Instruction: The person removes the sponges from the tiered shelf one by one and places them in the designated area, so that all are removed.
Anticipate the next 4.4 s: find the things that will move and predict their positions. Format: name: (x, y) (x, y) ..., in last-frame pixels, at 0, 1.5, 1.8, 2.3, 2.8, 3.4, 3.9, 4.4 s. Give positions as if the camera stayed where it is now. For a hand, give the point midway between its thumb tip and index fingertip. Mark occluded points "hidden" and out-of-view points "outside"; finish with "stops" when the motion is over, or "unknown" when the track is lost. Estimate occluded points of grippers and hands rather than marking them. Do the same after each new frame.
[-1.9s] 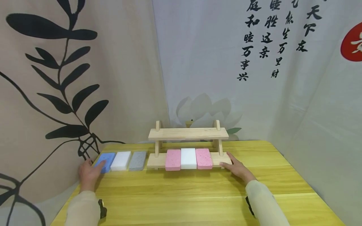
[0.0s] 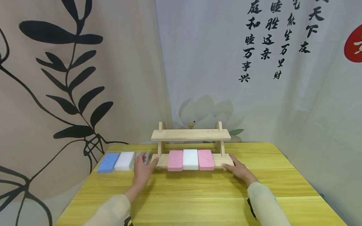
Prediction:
pink sponge: (175, 160) (175, 160) (175, 159) (175, 159) (175, 159) (172, 159) (169, 160) (162, 160)
left hand: (149, 155) (171, 165) (172, 165) (172, 165) (172, 165) (169, 164) (166, 164) (158, 165)

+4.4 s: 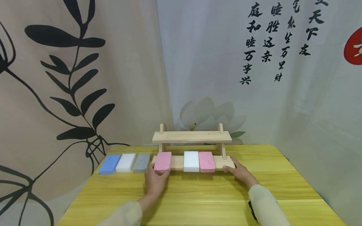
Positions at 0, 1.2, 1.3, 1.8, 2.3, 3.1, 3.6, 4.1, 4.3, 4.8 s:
pink sponge: (163, 162) (137, 177) (136, 178) (135, 182) stops
left hand: (159, 167) (132, 182) (130, 184) (130, 187) (128, 185) (134, 172) (154, 164) (174, 160) (180, 160) (188, 163)

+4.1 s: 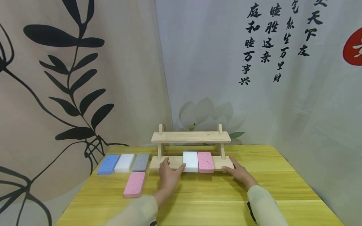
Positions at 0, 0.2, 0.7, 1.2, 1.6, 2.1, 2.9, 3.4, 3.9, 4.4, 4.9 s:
white sponge: (191, 161) (191, 161) (190, 160) (190, 160) (190, 160) (189, 160) (176, 161) (166, 162) (147, 162) (130, 164) (119, 173)
left hand: (173, 161) (179, 161) (187, 163) (188, 163) (188, 163) (186, 163) (173, 165) (162, 166) (142, 166) (125, 169) (113, 177)

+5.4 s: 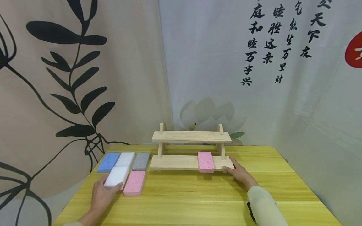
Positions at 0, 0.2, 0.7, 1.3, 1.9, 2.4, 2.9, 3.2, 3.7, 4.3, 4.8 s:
left hand: (111, 181) (111, 182) (110, 182) (114, 170) (148, 159) (173, 156) (191, 160) (200, 162) (204, 163) stops

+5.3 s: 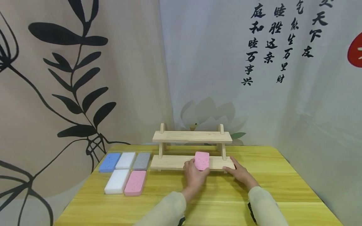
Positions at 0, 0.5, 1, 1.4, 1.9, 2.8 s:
pink sponge: (202, 161) (187, 161) (170, 161) (155, 160) (139, 160) (101, 172)
left hand: (199, 165) (183, 166) (166, 164) (150, 163) (133, 164) (94, 175)

